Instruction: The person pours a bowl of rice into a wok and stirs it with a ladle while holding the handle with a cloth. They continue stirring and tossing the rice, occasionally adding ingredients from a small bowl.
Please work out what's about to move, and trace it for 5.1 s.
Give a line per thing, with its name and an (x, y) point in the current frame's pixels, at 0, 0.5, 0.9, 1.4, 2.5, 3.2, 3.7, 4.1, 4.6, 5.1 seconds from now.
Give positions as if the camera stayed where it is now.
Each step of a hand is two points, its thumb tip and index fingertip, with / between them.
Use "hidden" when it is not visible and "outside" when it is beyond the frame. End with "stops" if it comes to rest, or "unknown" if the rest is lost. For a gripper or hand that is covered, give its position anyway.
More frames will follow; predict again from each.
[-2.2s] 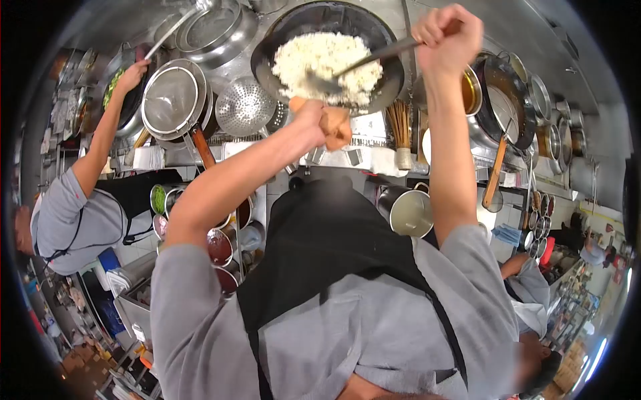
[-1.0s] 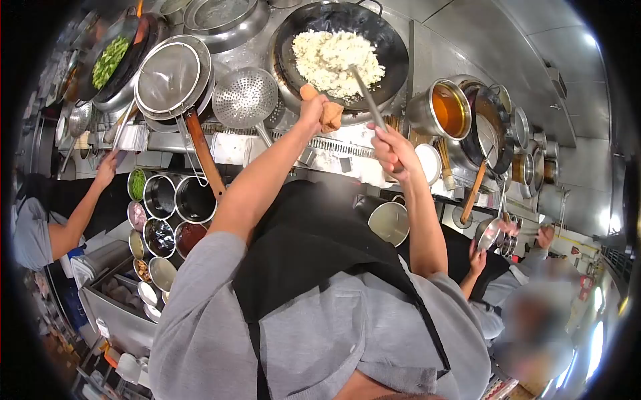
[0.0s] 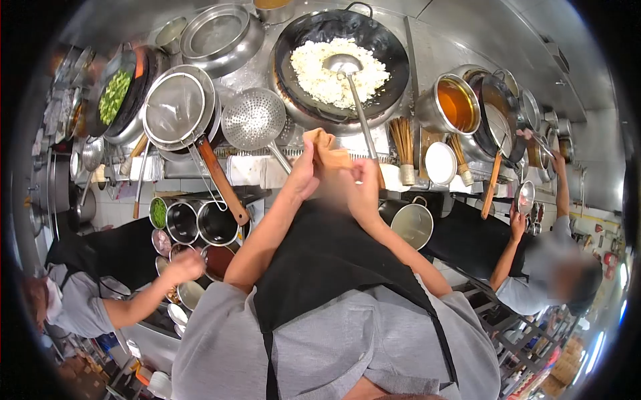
long-handled metal ladle: (361, 112) (361, 112) (363, 107) (408, 140) (379, 112) (408, 87) (394, 77) (381, 88) (378, 88) (387, 73)
orange cloth: (327, 152) (355, 187) (360, 191) (385, 180) (363, 214) (361, 240) (344, 231) (284, 251) (257, 289) (257, 285)
left hand: (301, 137)/(327, 134) (367, 188)/(367, 171) (375, 191)/(355, 170) (403, 187)/(384, 158) (378, 205)/(365, 186) (382, 240)/(344, 220) (357, 231)/(331, 214) (283, 245)/(270, 244) (260, 284)/(254, 291) (252, 277)/(243, 281)
right hand: (341, 174)/(354, 163) (373, 190)/(372, 183) (366, 150)/(368, 146) (451, 197)/(446, 190) (399, 144)/(398, 142) (408, 119)/(403, 114) (399, 108)/(402, 115) (395, 125)/(397, 127) (391, 124)/(395, 126) (403, 106)/(401, 110)

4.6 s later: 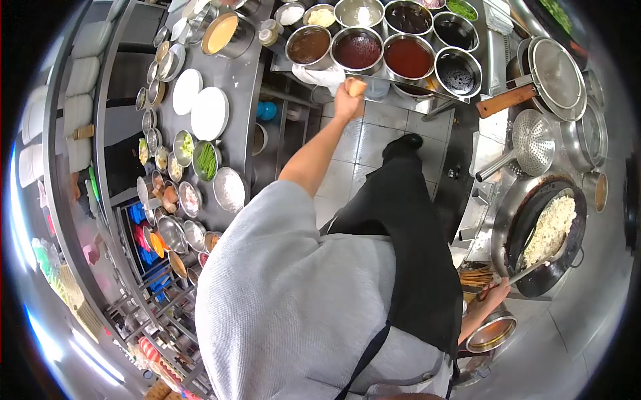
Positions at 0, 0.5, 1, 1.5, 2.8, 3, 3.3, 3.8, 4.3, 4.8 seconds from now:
black wok: (546, 238) (546, 238) (546, 238) (549, 240) (562, 250) (559, 247) (555, 245) (552, 251) (553, 249) (552, 244)
long-handled metal ladle: (531, 269) (543, 284) (537, 290) (541, 288) (544, 276) (533, 252) (526, 273) (513, 271) (517, 272) (553, 300)
orange cloth: (355, 89) (367, 92) (429, 131) (516, 233) (515, 210) (520, 224) (520, 223) (509, 213) (507, 209) (519, 220)
left hand: (362, 95)/(351, 85) (380, 89)/(374, 76) (442, 133)/(438, 117) (528, 233)/(524, 232) (535, 210)/(523, 215) (540, 221)/(528, 225) (530, 228)/(525, 229) (517, 217)/(515, 217) (514, 214)/(512, 214) (528, 221)/(525, 220)
right hand: (507, 277)/(502, 279) (520, 292)/(517, 289) (501, 308)/(501, 303) (506, 298)/(503, 293) (508, 286)/(507, 277) (497, 276)/(494, 269) (485, 302)/(487, 300) (474, 287)/(478, 291) (479, 289)/(482, 291) (531, 305)/(539, 312)

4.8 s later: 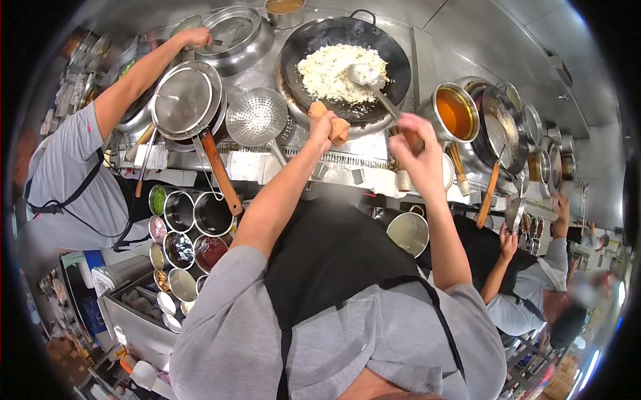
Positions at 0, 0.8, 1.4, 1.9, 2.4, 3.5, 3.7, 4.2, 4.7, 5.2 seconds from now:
long-handled metal ladle: (388, 104) (389, 40) (387, 45) (409, 76) (387, 64) (364, 38) (392, 36) (397, 42) (391, 45) (394, 49)
orange cloth: (332, 122) (324, 150) (346, 119) (304, 147) (333, 125) (318, 151) (327, 124) (316, 152) (347, 173) (350, 133)
left hand: (329, 111)/(329, 113) (340, 152)/(332, 122) (349, 129)/(341, 115) (317, 144)/(304, 133) (333, 111)/(335, 113) (322, 142)/(324, 143) (328, 115)/(327, 115) (321, 133)/(323, 137) (364, 171)/(348, 158) (345, 146)/(344, 127)
right hand: (396, 141)/(404, 123) (471, 31)/(444, 43) (467, 5)/(446, 18) (494, 66)/(478, 76) (437, 28)/(419, 47) outside unknown

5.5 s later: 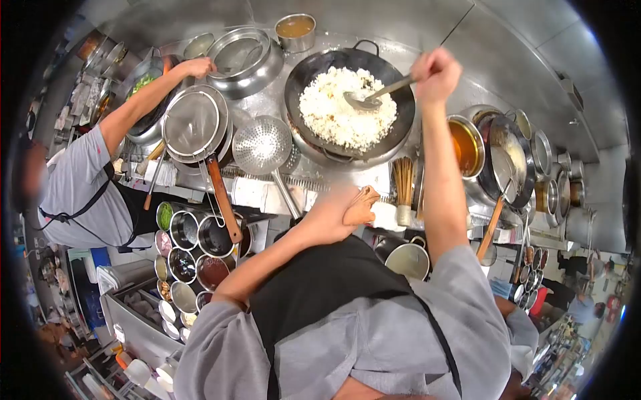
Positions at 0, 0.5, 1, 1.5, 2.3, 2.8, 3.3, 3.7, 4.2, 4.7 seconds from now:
black wok: (350, 103) (350, 103) (347, 102) (348, 104) (344, 104) (347, 101) (347, 107) (340, 126) (342, 116) (346, 103)
long-handled metal ladle: (388, 90) (386, 74) (345, 92) (353, 127) (344, 103) (352, 122) (373, 123) (346, 138) (355, 98) (395, 78)
orange cloth: (361, 207) (356, 171) (344, 163) (345, 162) (344, 164) (324, 166) (340, 165) (315, 205) (318, 194) (327, 171)
left hand: (364, 220)/(357, 198) (355, 186)/(350, 163) (338, 172)/(339, 157) (340, 172)/(339, 157) (340, 175)/(339, 153) (314, 141)/(325, 148) (339, 149)/(341, 152) (320, 195)/(316, 200) (323, 187)/(320, 191) (327, 151)/(332, 159)
right hand: (440, 63)/(425, 75) (456, 63)/(438, 74) (376, 84)/(371, 89) (410, 128)/(396, 134) (380, 84)/(375, 98) (419, 109)/(405, 119) (455, 88)/(439, 99) (396, 152)/(383, 150) (425, 24)/(423, 47) (547, 87)/(509, 96)

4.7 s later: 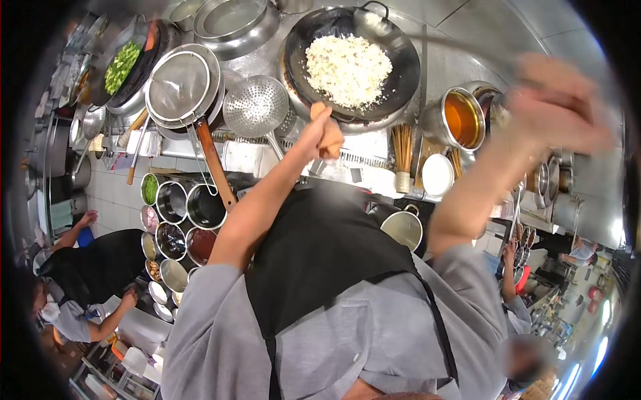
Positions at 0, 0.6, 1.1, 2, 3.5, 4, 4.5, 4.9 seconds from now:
long-handled metal ladle: (442, 42) (398, 49) (441, 83) (411, 113) (409, 74) (398, 41) (399, 53) (406, 62)
orange cloth: (329, 133) (319, 160) (285, 168) (348, 135) (321, 146) (321, 173) (333, 136) (340, 121)
left hand: (330, 113)/(335, 122) (324, 140)/(333, 135) (292, 150)/(295, 150) (350, 122)/(358, 127) (332, 129)/(336, 134) (329, 160)/(328, 151) (334, 111)/(338, 120) (346, 111)/(347, 115)
right hand: (583, 89)/(551, 87) (463, 2)/(444, 14) (517, 60)/(519, 77) (500, 84)/(491, 106) (498, 54)/(476, 64) (464, 56)/(444, 60) (451, 45)/(439, 55) (452, 38)/(442, 54)

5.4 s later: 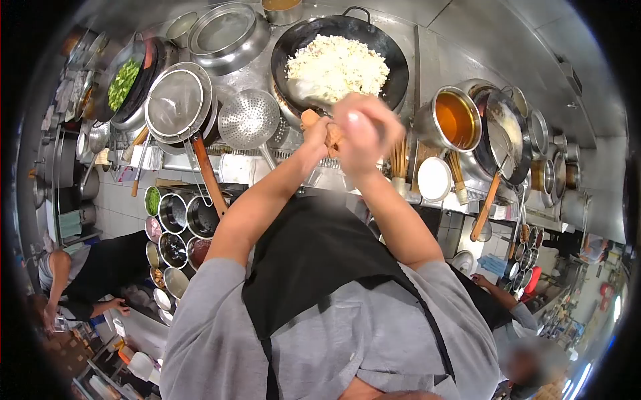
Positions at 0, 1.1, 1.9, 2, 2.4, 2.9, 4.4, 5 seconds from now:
black wok: (340, 69) (337, 80) (335, 71) (337, 70) (337, 70) (337, 69) (332, 99) (322, 85)
long-handled metal ladle: (322, 104) (349, 64) (348, 71) (369, 63) (375, 56) (353, 38) (351, 90) (342, 118)
orange cloth: (322, 131) (310, 149) (324, 130) (323, 130) (325, 130) (326, 130) (311, 183) (310, 160)
left hand: (332, 116)/(336, 115) (314, 141)/(317, 143) (326, 117)/(327, 123) (329, 121)/(330, 125) (325, 119)/(325, 120) (326, 119)/(326, 121) (317, 170)/(318, 172) (315, 153)/(317, 153)
right hand: (356, 108)/(348, 123) (397, 4)/(386, 23) (438, 46)/(421, 60) (466, 16)/(447, 28) (444, 10)/(434, 27) (415, 28)/(401, 40) (366, 76)/(375, 86) (411, 148)/(377, 148)

